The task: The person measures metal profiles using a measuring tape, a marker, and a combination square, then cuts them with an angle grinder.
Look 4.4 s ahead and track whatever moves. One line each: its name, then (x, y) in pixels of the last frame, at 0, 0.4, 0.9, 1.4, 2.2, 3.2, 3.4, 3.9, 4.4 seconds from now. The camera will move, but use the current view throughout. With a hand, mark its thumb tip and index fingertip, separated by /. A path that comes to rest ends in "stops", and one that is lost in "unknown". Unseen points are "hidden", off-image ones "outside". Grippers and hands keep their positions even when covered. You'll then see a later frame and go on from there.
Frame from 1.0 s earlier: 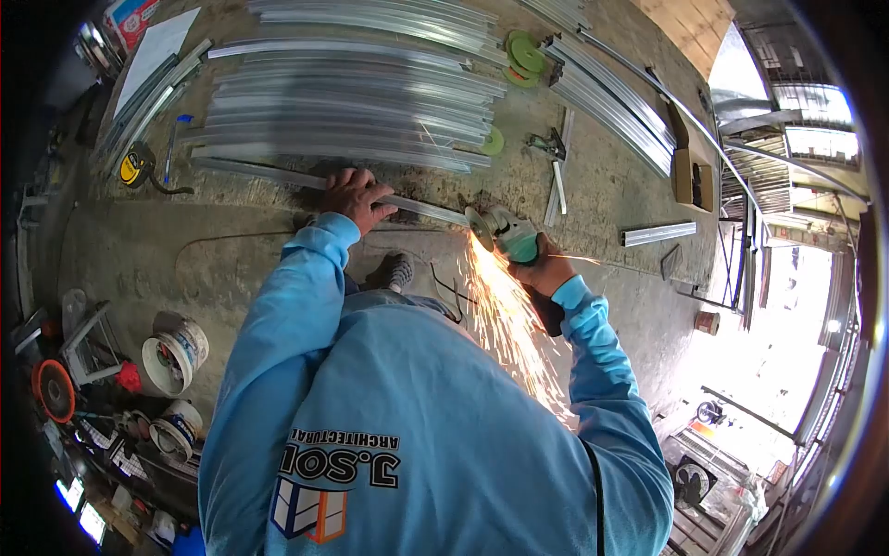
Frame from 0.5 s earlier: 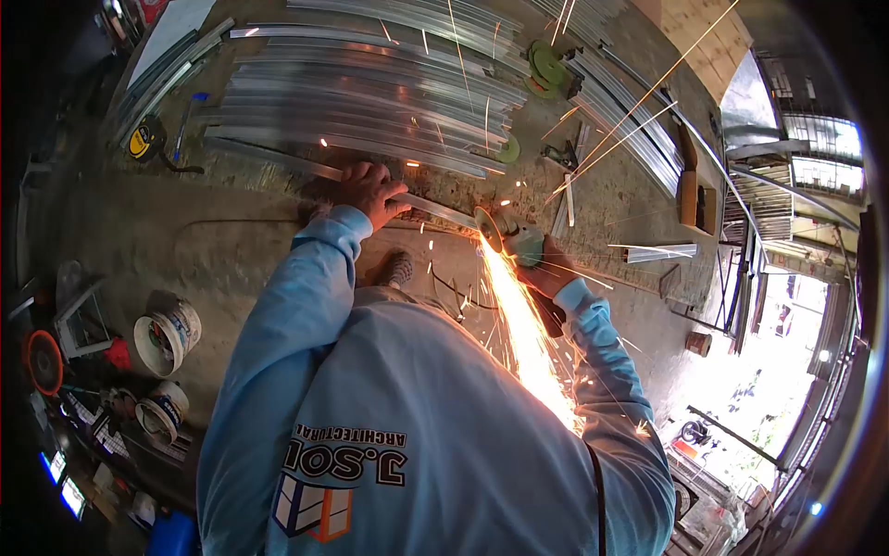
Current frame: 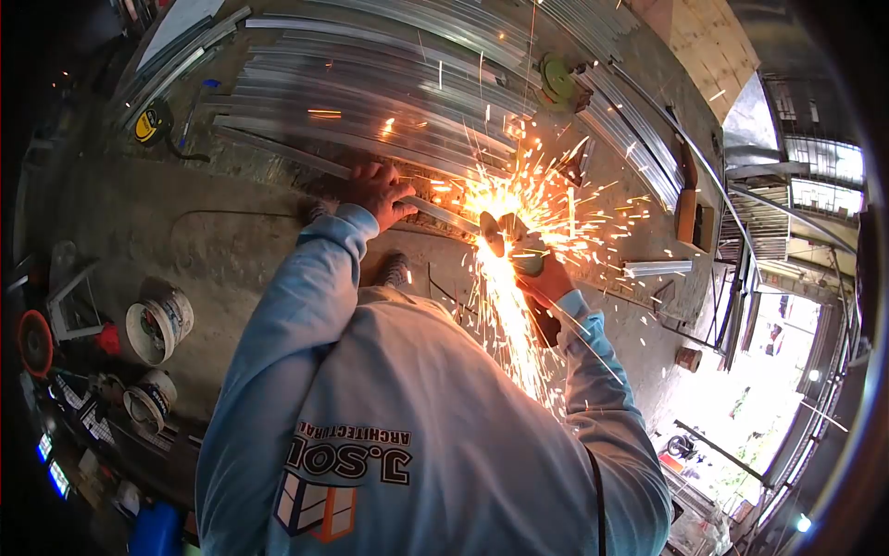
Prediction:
green angle grinder: (528, 257) (526, 253) (544, 316) (524, 343) (487, 299) (510, 294) (512, 293) (505, 295) (467, 308)
long silver metal profile: (346, 172) (345, 172) (444, 212) (477, 223) stops
left hand: (411, 212)/(409, 193) (412, 212)/(408, 192) (434, 210)/(426, 196) (460, 228)/(460, 210) stops
right hand: (518, 278)/(520, 251) (510, 271)/(527, 246) (527, 333)/(549, 327) (509, 342)/(523, 346) (473, 289)/(485, 311) (493, 280)/(510, 298) (493, 283)/(511, 298) (489, 285)/(502, 304) (451, 301)/(469, 320)

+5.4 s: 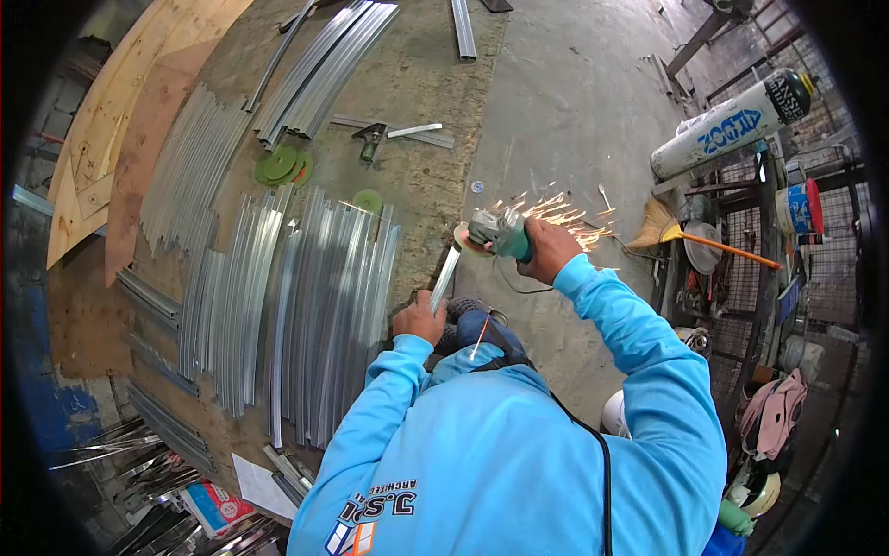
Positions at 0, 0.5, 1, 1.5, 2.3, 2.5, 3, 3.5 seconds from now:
right hand: (524, 264)/(530, 232) (530, 254)/(535, 225) (523, 251)/(528, 222) (520, 253)/(524, 223) (520, 254)/(524, 224) (520, 256)/(525, 225) (526, 242)/(527, 211) (521, 253)/(526, 225)

